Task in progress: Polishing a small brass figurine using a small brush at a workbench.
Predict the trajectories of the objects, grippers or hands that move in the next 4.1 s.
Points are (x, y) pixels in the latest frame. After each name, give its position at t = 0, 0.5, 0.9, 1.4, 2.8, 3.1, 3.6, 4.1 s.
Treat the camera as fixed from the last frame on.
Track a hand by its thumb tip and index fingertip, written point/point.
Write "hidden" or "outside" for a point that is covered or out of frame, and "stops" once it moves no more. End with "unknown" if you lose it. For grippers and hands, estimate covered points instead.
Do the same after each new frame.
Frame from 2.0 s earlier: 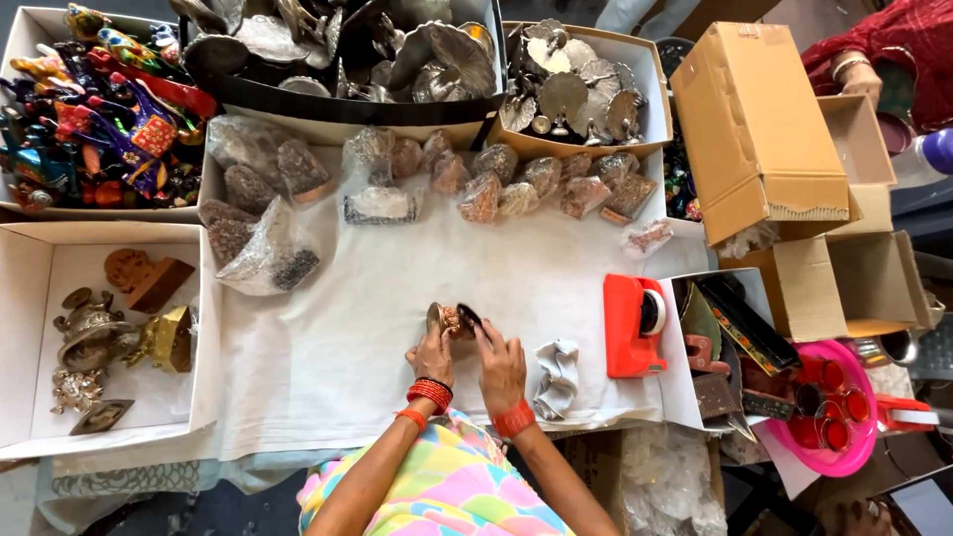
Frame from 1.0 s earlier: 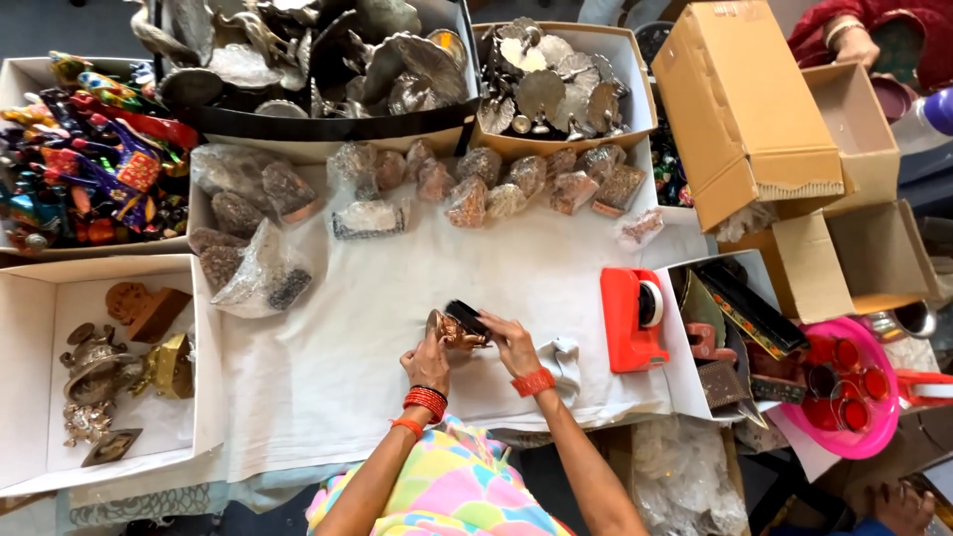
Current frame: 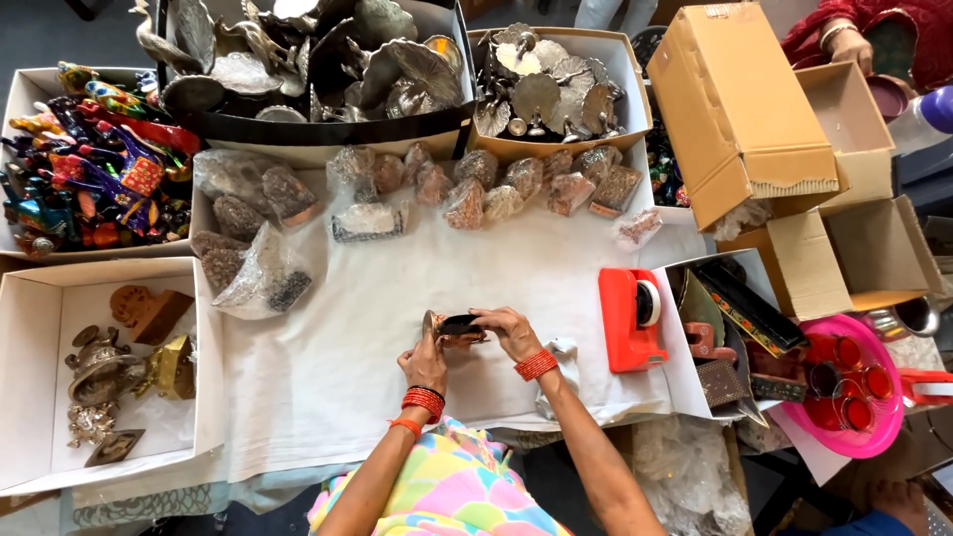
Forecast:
small black brush: (462, 325) (449, 331) (462, 324) (461, 344) (485, 347) (489, 313) (485, 325) (480, 361)
left hand: (436, 342)/(426, 313) (436, 344)/(427, 312) (437, 341)/(430, 316) (441, 337)/(437, 331) (452, 348)/(458, 353) (457, 352)/(458, 354) (455, 348)/(457, 354) (446, 341)/(450, 341)
right hand: (490, 326)/(473, 319) (482, 329)/(463, 322) (488, 325)/(475, 318) (491, 338)/(476, 334) (481, 367)/(496, 344) (490, 331)/(498, 308) (484, 348)/(489, 320) (486, 382)/(486, 355)

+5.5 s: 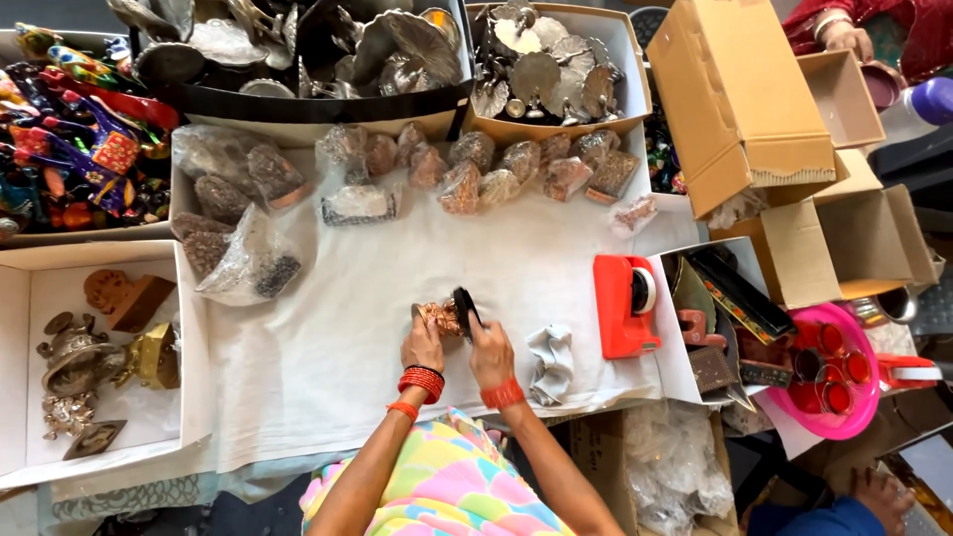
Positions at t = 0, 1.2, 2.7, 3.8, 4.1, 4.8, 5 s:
small black brush: (466, 311) (456, 310) (454, 332) (435, 287) (447, 332) (471, 322) (476, 293)
left hand: (432, 317)/(421, 311) (429, 314)/(417, 296) (427, 305)/(435, 318) (419, 300)/(437, 317) (418, 297)/(437, 322) (428, 300)/(433, 312) (425, 305)/(430, 317)
right hand: (480, 336)/(472, 310) (479, 337)/(457, 306) (470, 360)/(461, 332) (448, 309)/(442, 285) (459, 362)/(452, 334) (482, 348)/(478, 322) (477, 314)/(481, 290)

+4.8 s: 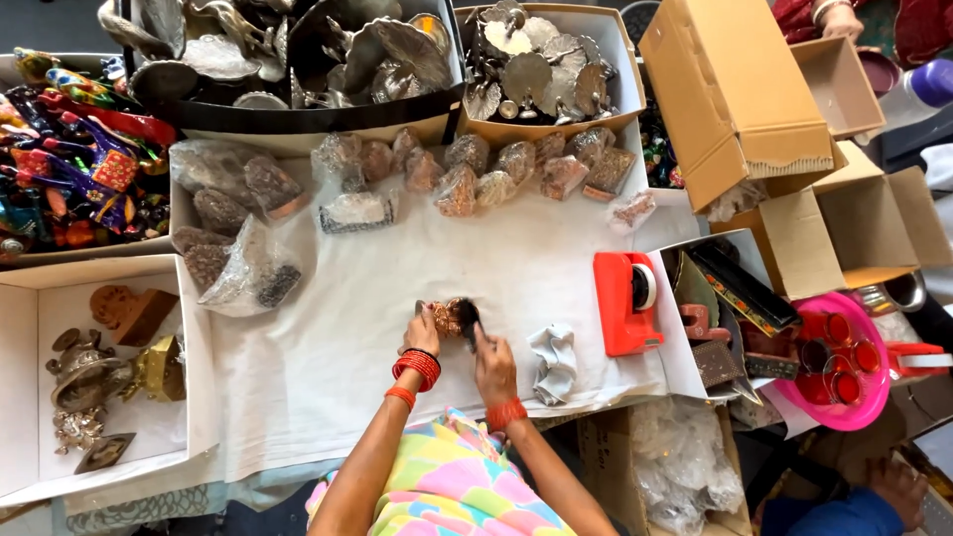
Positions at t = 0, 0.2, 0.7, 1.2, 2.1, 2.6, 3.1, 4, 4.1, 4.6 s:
small copper-toned brass figurine: (447, 316) (447, 316) (445, 315) (446, 314) (446, 316) (445, 322) (448, 320) (447, 327) (444, 327) (447, 335)
small black brush: (469, 323) (474, 294) (473, 311) (471, 340) (471, 284) (466, 301) (469, 332) (448, 300) (432, 306) (427, 320)
left hand: (427, 303)/(432, 314) (424, 307)/(429, 320) (424, 311)/(431, 323) (423, 309)/(434, 326) (424, 312)/(430, 321) (433, 335)/(437, 332) (434, 331)/(440, 331) (436, 335)/(439, 332) (434, 337)/(438, 335) (440, 347)/(442, 343)
right hand: (481, 349)/(476, 323) (476, 315)/(479, 291) (476, 332)/(483, 312) (470, 357)/(477, 338) (478, 299)/(478, 279) (474, 325)/(471, 297) (482, 365)/(473, 331) (483, 312)/(450, 293) (461, 309)/(437, 302) (466, 311)/(439, 310)

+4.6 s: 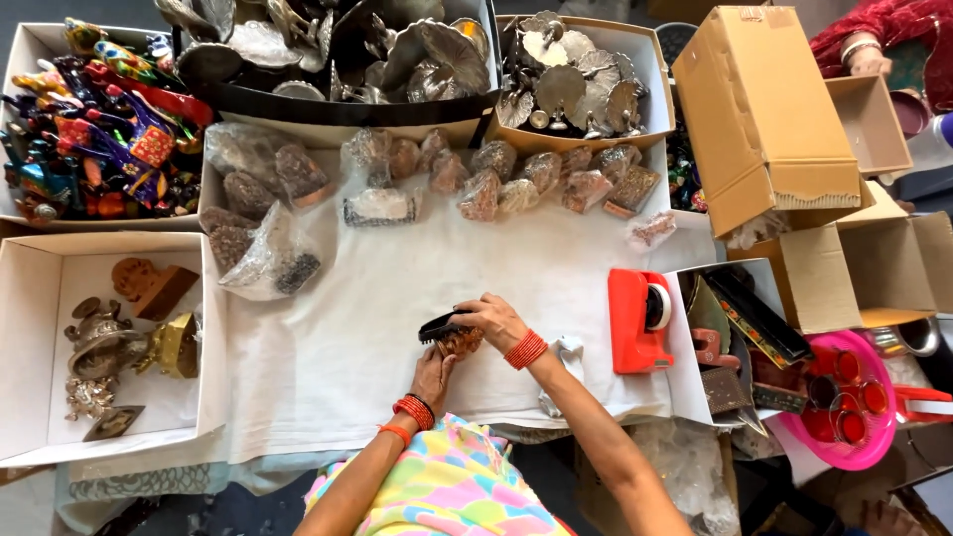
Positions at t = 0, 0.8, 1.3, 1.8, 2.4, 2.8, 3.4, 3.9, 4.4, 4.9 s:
small black brush: (441, 326) (482, 315) (470, 321) (440, 339) (444, 330) (439, 323) (463, 317) (493, 320) stops
right hand: (480, 320)/(453, 317) (514, 308)/(496, 307) (500, 315)/(479, 314) (471, 332)/(452, 329) (472, 329)/(456, 321) (470, 323)/(455, 317) (499, 313)/(479, 307) (527, 320)/(508, 315) (518, 315)/(500, 311) (518, 313)/(501, 311)

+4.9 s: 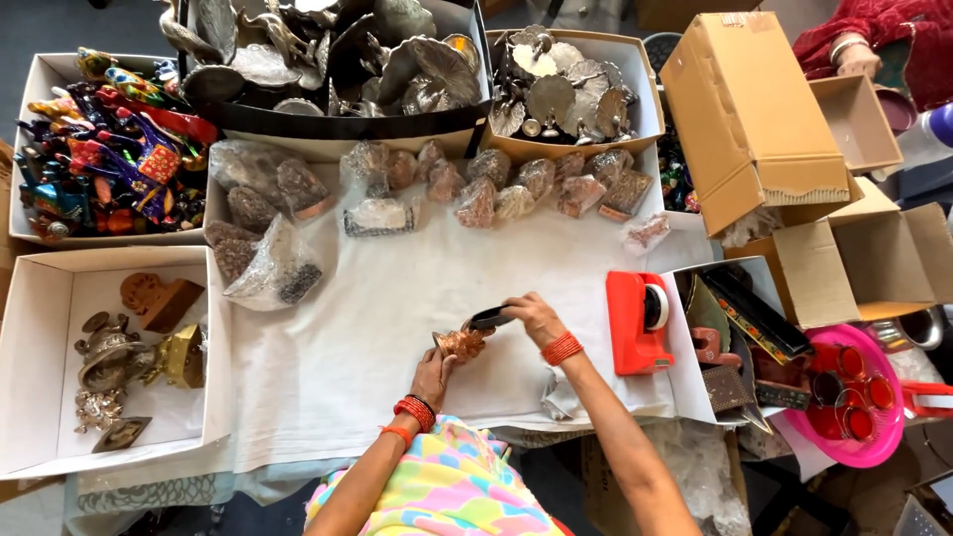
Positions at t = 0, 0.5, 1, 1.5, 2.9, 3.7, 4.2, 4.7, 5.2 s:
small black brush: (491, 317) (461, 322) (463, 333) (472, 347) (470, 333) (459, 309) (478, 339) (479, 335) (457, 302)
left hand: (452, 355)/(452, 350) (453, 356)/(454, 348) (458, 367)/(443, 324) (451, 354)/(450, 336) (447, 357)/(446, 330) (442, 360)/(445, 328) (442, 357)/(446, 334) (439, 359)/(446, 330) (439, 359)/(443, 327)
right hand: (514, 315)/(498, 314) (486, 325)/(469, 321) (480, 357)/(474, 328) (483, 376)/(476, 347) (488, 365)/(479, 331) (475, 331)/(466, 300) (497, 371)/(481, 338) (496, 363)/(482, 334) (470, 329)/(459, 302)

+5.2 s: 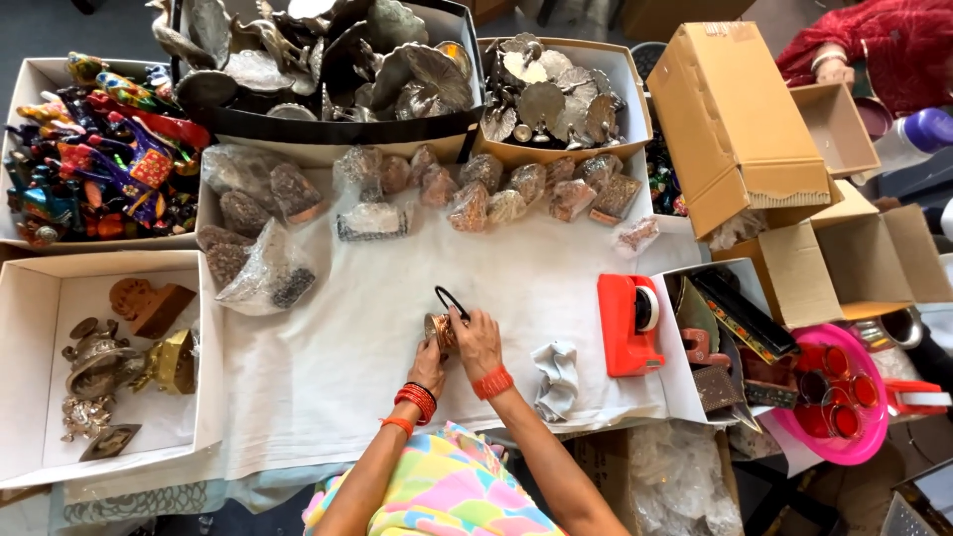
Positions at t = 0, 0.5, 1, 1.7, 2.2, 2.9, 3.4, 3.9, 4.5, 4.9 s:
small copper-toned brass figurine: (444, 331) (452, 331) (452, 337) (455, 342) (457, 340) (457, 340) (458, 342) (457, 345) stops
small black brush: (451, 304) (472, 312) (478, 334) (474, 329) (475, 349) (477, 339) (482, 357) (484, 346) (479, 326) (473, 323)
left hand: (432, 361)/(437, 329) (438, 359)/(441, 336) (457, 351)/(461, 345) (445, 348)/(455, 354) (446, 348)/(456, 349) (448, 347)/(456, 350) (449, 348)/(453, 347) (446, 348)/(449, 345) stops
right hand: (464, 330)/(453, 304) (481, 338)/(479, 309) (480, 359)/(481, 331) (482, 356)/(477, 324) (487, 382)/(479, 344) (486, 369)/(482, 334) (495, 395)/(487, 354) (503, 376)/(490, 340) (497, 358)/(483, 320) (490, 351)/(479, 315)

